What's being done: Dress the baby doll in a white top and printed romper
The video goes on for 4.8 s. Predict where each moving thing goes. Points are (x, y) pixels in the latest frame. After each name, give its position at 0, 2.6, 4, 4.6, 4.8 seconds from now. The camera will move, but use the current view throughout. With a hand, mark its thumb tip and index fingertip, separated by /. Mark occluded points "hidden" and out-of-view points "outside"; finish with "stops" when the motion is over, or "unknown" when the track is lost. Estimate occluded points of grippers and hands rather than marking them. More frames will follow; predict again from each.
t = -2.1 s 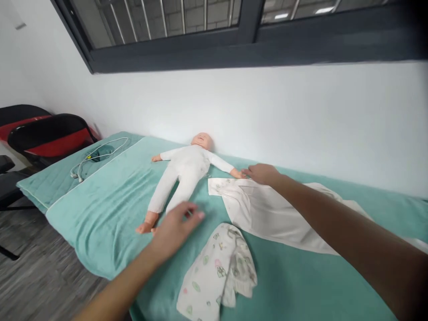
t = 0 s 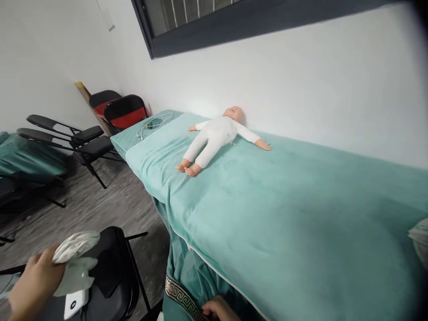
white long-sleeved baby top: (421, 243) (421, 243) (332, 280) (342, 281) (342, 283)
printed baby romper: hidden outside (414, 246) outside outside

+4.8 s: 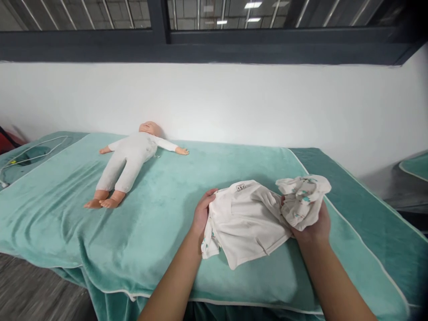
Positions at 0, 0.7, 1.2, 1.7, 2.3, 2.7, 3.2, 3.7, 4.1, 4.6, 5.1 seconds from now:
white long-sleeved baby top: (245, 225) (249, 225) (246, 226) (216, 213) (201, 195) (217, 195) (223, 212) (217, 209) (217, 195) (217, 187) (218, 187)
printed baby romper: (304, 200) (315, 206) (326, 216) stops
left hand: (216, 195)/(216, 190) (217, 196)/(217, 192) (236, 207)/(232, 199) (196, 192)/(197, 180) (155, 179)/(166, 165) (148, 169)/(152, 167) (176, 181)/(176, 174) (202, 189)/(199, 182) (205, 176)/(202, 167) (206, 166)/(201, 165) (215, 173)/(215, 167)
right hand: (315, 191)/(298, 179) (310, 202)/(317, 200) (267, 196)/(269, 183) (226, 177)/(217, 173) (244, 170)/(229, 161) (290, 167)/(275, 163) (254, 176)/(248, 167) (222, 189)/(231, 179) (225, 175)/(234, 162) (223, 167)/(230, 160) (218, 171)/(221, 164)

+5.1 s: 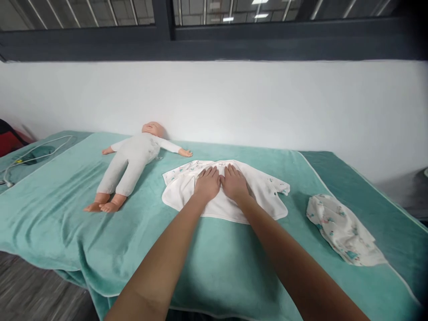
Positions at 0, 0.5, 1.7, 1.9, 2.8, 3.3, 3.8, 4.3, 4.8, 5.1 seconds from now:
left hand: (219, 177)/(220, 171) (218, 183)/(213, 173) (215, 188)/(214, 179) (212, 188)/(214, 180) (202, 189)/(209, 188) (203, 188)/(210, 187) (203, 188)/(209, 187) (196, 186)/(202, 181) (193, 186)/(193, 175) (191, 182)/(190, 175)
right hand: (222, 175)/(226, 167) (221, 183)/(227, 173) (214, 172)/(216, 164) (214, 173)/(216, 165) (262, 189)/(258, 184) (286, 179)/(287, 174) (247, 179)/(245, 170) (199, 168)/(203, 164) (195, 169)/(193, 160) (191, 175)/(188, 166)

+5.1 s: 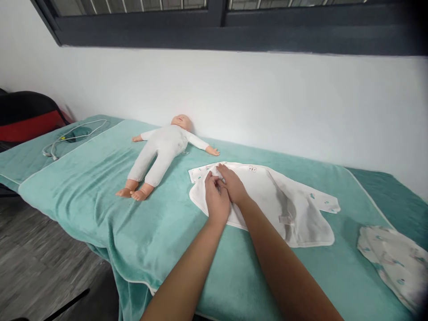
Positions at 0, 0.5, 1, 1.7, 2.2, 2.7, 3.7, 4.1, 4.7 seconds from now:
white long-sleeved baby top: (257, 202) (252, 201) (250, 201) stops
left hand: (221, 185)/(220, 177) (222, 189)/(221, 178) (220, 189)/(221, 178) (225, 193)/(228, 189) (223, 217)/(229, 214) stops
right hand: (219, 177)/(216, 166) (238, 181)/(245, 171) (250, 180)/(256, 173) (250, 181)/(256, 173) unknown

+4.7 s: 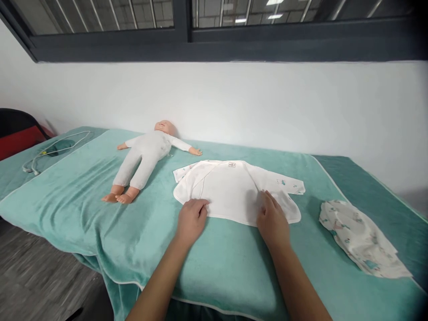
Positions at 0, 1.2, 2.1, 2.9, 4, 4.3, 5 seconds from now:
baby doll: (152, 146) (151, 144) (219, 154) (242, 174) (250, 179) (249, 179) (244, 176)
white long-sleeved baby top: (232, 192) (232, 192) (232, 192) (232, 192) (209, 195) stops
left hand: (203, 206)/(210, 204) (137, 153)/(135, 152) (207, 160)/(210, 160) (217, 177)/(222, 182) (195, 169)/(197, 168) (194, 167)/(196, 169) (198, 168)/(196, 167)
right hand: (264, 207)/(260, 192) (171, 131)/(181, 130) (226, 128)/(232, 132) (209, 161)/(209, 153) (208, 166)/(214, 166) (208, 168)/(215, 168) (247, 159)/(243, 155)

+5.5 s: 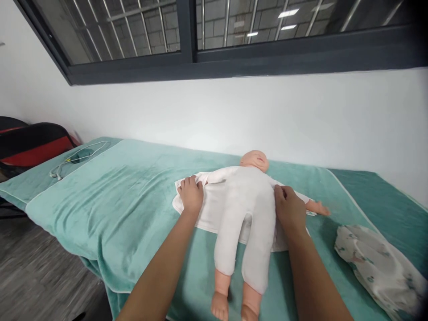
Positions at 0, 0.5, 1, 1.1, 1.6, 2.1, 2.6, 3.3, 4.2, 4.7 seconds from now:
baby doll: (249, 190) (246, 187) (246, 186) (247, 186) (243, 184) (239, 187) (237, 188) stops
white long-sleeved baby top: (213, 205) (210, 205) (213, 204) (213, 204) (213, 197) (212, 196) (222, 195) (222, 195) (222, 195) (227, 201)
left hand: (199, 182)/(196, 177) (198, 183)/(195, 178) (203, 183)/(204, 181) (205, 182)/(206, 179) (223, 159)/(223, 161) (237, 173)/(238, 178) (206, 215)/(209, 197) (188, 200)/(188, 191) (174, 191)/(180, 177) (229, 186)/(230, 177)
right hand: (277, 186)/(275, 190) (271, 186)/(279, 180) (263, 185)/(277, 176) (265, 185)/(278, 176) (265, 185)/(273, 174) (254, 187)/(264, 175) (254, 187)/(263, 176) (255, 186)/(257, 180) (263, 190)/(264, 186) (293, 196)/(303, 191)

